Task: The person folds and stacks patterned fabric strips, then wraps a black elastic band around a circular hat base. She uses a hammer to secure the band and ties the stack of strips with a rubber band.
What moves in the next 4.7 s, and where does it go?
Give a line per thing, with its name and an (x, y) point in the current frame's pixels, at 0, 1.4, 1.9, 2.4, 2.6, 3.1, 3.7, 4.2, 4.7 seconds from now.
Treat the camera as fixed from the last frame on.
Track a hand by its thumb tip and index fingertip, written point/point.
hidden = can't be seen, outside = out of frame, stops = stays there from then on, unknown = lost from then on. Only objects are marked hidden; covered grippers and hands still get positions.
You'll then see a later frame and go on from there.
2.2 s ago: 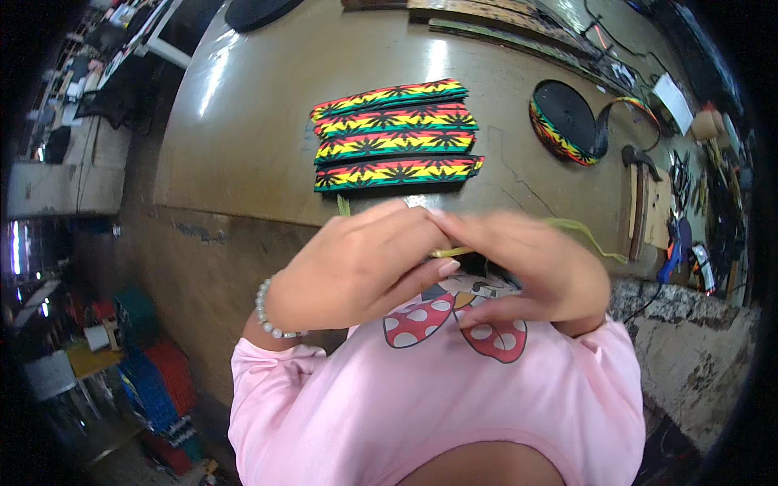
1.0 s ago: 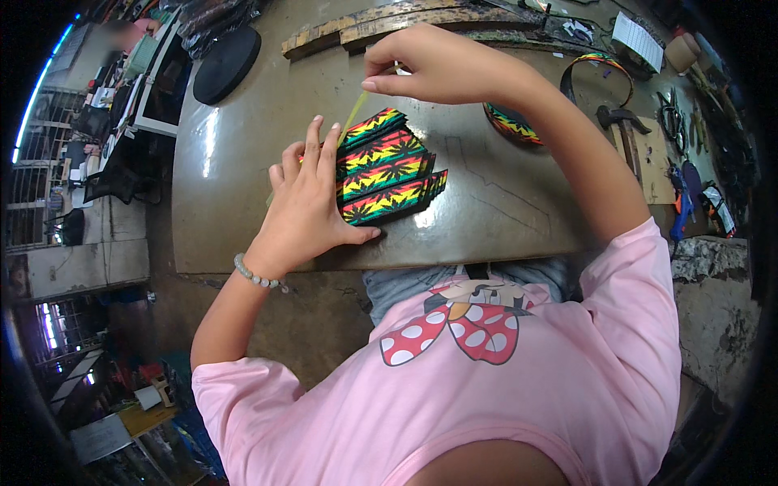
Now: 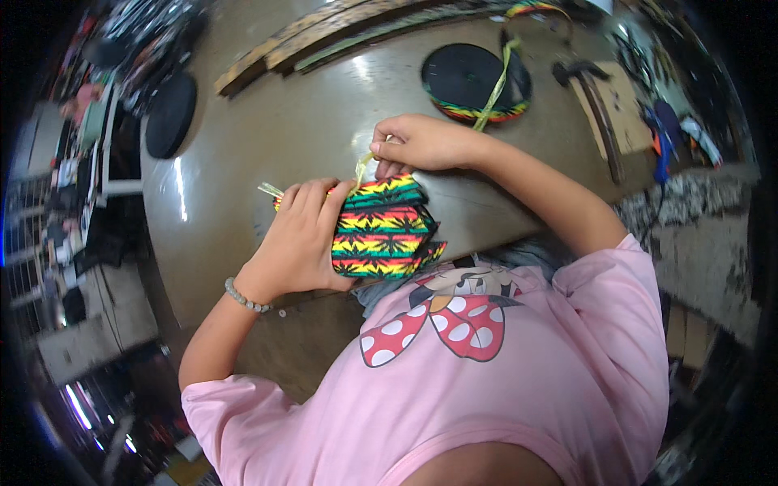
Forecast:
stack of patterned fabric strips: (356, 228) (502, 165) (493, 197) (501, 193) (501, 191) (494, 192) (489, 199) (479, 204) (478, 200)
yellow tying string: (362, 168) (507, 242) (497, 191) (500, 192) (501, 192) (491, 172) (488, 171) (481, 189) (491, 188)
left hand: (353, 267)/(354, 181) (477, 211)/(512, 128) (494, 174)/(503, 137) (491, 160)/(492, 148) (492, 193)/(489, 180) (484, 188)/(486, 171) (471, 178)/(468, 183) (471, 194)/(458, 193) (467, 220)/(455, 222)
right hand: (371, 149)/(380, 162) (515, 238)/(518, 223) (512, 147)/(514, 152) (509, 150)/(512, 157) (509, 152)/(517, 152) (483, 141)/(491, 135) (510, 188)/(520, 151) (510, 192)/(505, 175) (508, 162)/(522, 164)

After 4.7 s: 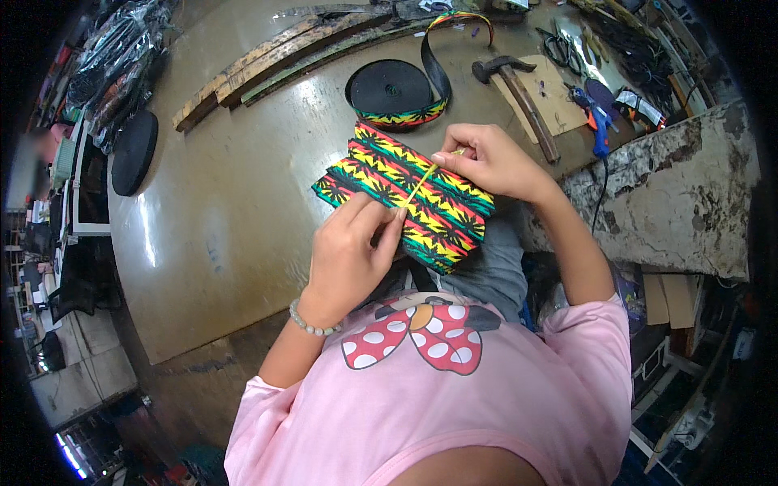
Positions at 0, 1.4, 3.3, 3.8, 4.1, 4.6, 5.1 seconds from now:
stack of patterned fabric strips: (407, 198) (407, 199) (410, 198) (418, 201) (416, 199) (410, 203) (262, 173)
yellow tying string: (419, 186) (425, 174) (417, 195) (420, 195) (418, 197) (392, 228) (252, 185)
left hand: (398, 217)/(387, 221) (419, 196)/(418, 181) (380, 182)/(365, 179) (367, 249)/(431, 149) (391, 251)/(433, 155) (388, 239)/(457, 178) (279, 217)/(267, 129)
right hand: (434, 160)/(450, 162) (422, 157)/(424, 163) (438, 212)/(444, 204) (494, 172)/(475, 162) (454, 230)/(462, 180) (532, 193)/(526, 149) (480, 175)/(481, 152)

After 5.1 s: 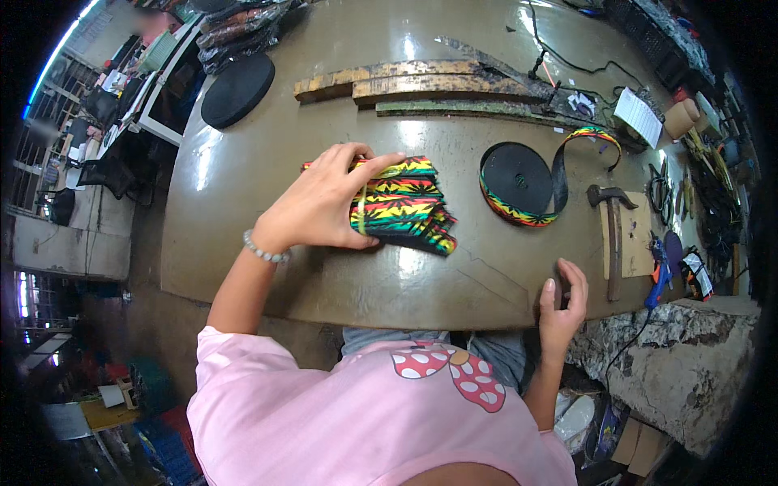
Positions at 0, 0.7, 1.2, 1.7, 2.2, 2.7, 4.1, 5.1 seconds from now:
stack of patterned fabric strips: (377, 198) (369, 196) (360, 195) (361, 195) (372, 195) (362, 197) (193, 179) (194, 182)
yellow tying string: (362, 204) (370, 185) (362, 185) (363, 186) (373, 184) (362, 184) (188, 173) (189, 173)
roll of patterned webbing: (517, 182) (517, 182) (517, 182) (517, 182) (517, 182) (517, 182) (517, 182) (492, 207)
left hand: (373, 245)/(401, 159) (342, 244)/(342, 200) (329, 204)/(321, 166) (307, 171)/(289, 149) (323, 165)/(312, 151) (293, 174)/(296, 154) (207, 195)/(169, 172) (510, 233)/(507, 193)
right hand: (551, 285)/(562, 266) (408, 239)/(400, 208) (395, 220)/(409, 170) (369, 202)/(396, 138) (412, 169)/(434, 156) (467, 187)/(456, 165) (418, 251)/(421, 216) (516, 283)/(527, 270)

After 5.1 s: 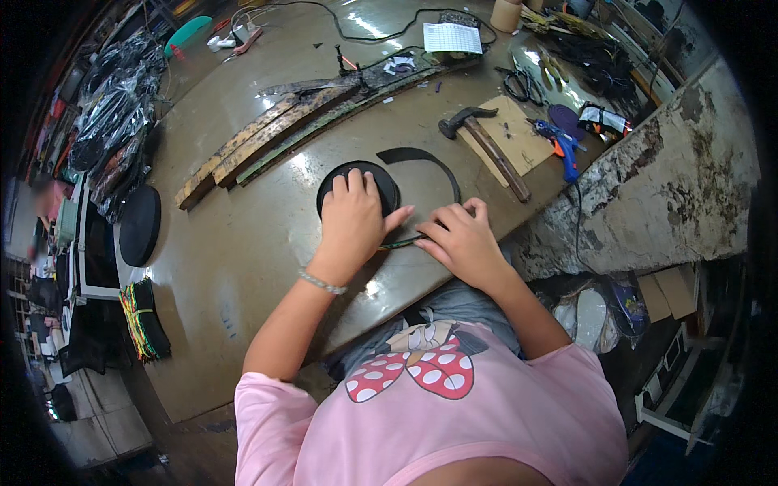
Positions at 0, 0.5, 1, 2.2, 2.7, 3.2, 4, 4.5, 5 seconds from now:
roll of patterned webbing: (359, 200) (372, 216) (359, 225) (379, 248) (389, 274) (349, 203) (375, 200) stops
left hand: (390, 210)/(368, 181) (401, 219)/(380, 183) (388, 243)/(376, 203) (398, 281)/(407, 247) (414, 322)/(425, 267) (369, 210)/(354, 191) (383, 206)/(374, 191) (378, 201)/(367, 194) (376, 203)/(365, 197)
right hand: (424, 245)/(427, 229) (416, 252)/(420, 235) (409, 257)/(416, 243) (383, 321)/(387, 312) (417, 322)/(420, 311) (382, 180)/(396, 179) outside (402, 165)/(399, 163) (413, 166)/(413, 142)

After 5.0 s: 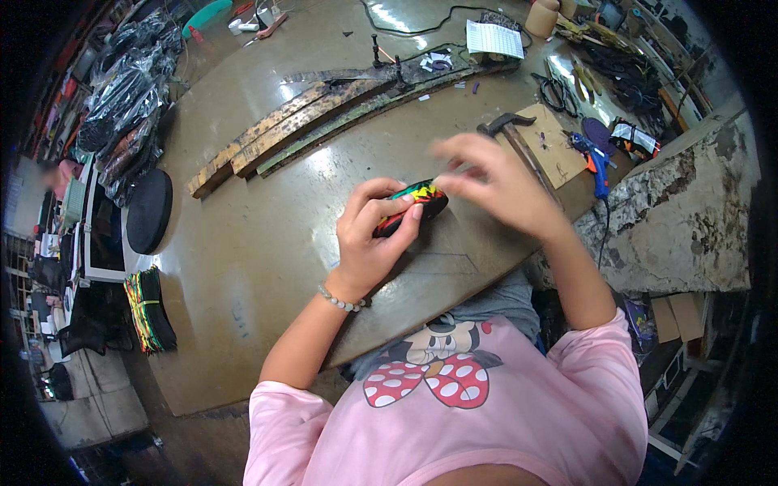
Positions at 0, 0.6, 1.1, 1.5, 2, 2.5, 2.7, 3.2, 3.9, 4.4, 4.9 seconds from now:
roll of patterned webbing: (411, 207) (410, 201) (410, 204) (417, 204) (216, 94) (198, 101) stops
claw hammer: (518, 142) (538, 141) (484, 177) (513, 160) (502, 177) (499, 175) (499, 174) (524, 143) stops
large roll of black webbing: (150, 211) (150, 211) (150, 211) (150, 211) (150, 211) (159, 223) (171, 243) (231, 290) (300, 262) (239, 183) (277, 215)
left hand: (414, 208)/(404, 202) (410, 202)/(398, 197) (412, 205)/(401, 200) (410, 217)/(390, 197) (175, 126)/(184, 129) (191, 222)/(181, 223) (208, 248)/(197, 252) (201, 291)/(181, 301) (253, 235)/(245, 235) (253, 154)/(231, 120) (295, 194)/(263, 158)
right hand: (455, 172)/(454, 146) (530, 164)/(528, 153) (491, 192)/(497, 156) (508, 181)/(515, 148) (511, 189)/(506, 161) (510, 187)/(505, 160) (508, 187)/(504, 160) (481, 152)/(482, 140) (368, 253)/(376, 216) (365, 217)/(377, 167) (383, 195)/(376, 186)

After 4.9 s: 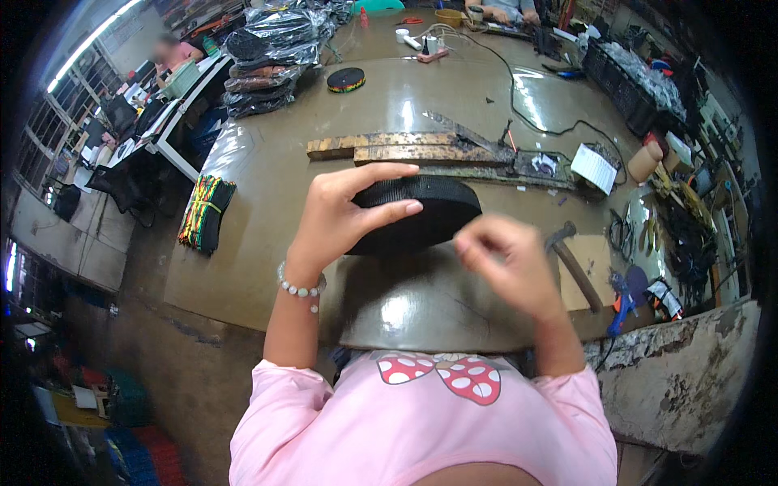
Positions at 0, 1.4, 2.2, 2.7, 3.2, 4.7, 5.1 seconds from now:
large roll of black webbing: (407, 215) (439, 215) (404, 212) (405, 221) (471, 280) stops
left hand: (417, 209)/(409, 173) (454, 209)/(449, 180) (399, 182)/(387, 168) (396, 191)/(389, 178) (478, 138)/(466, 142) (503, 151)/(499, 157) (498, 147)/(495, 154)
right hand: (463, 243)/(462, 235) (477, 196)/(479, 184) (596, 152)/(598, 153) (437, 247)/(444, 208) (506, 175)/(491, 158) (514, 149)/(519, 162) (521, 147)/(524, 159)

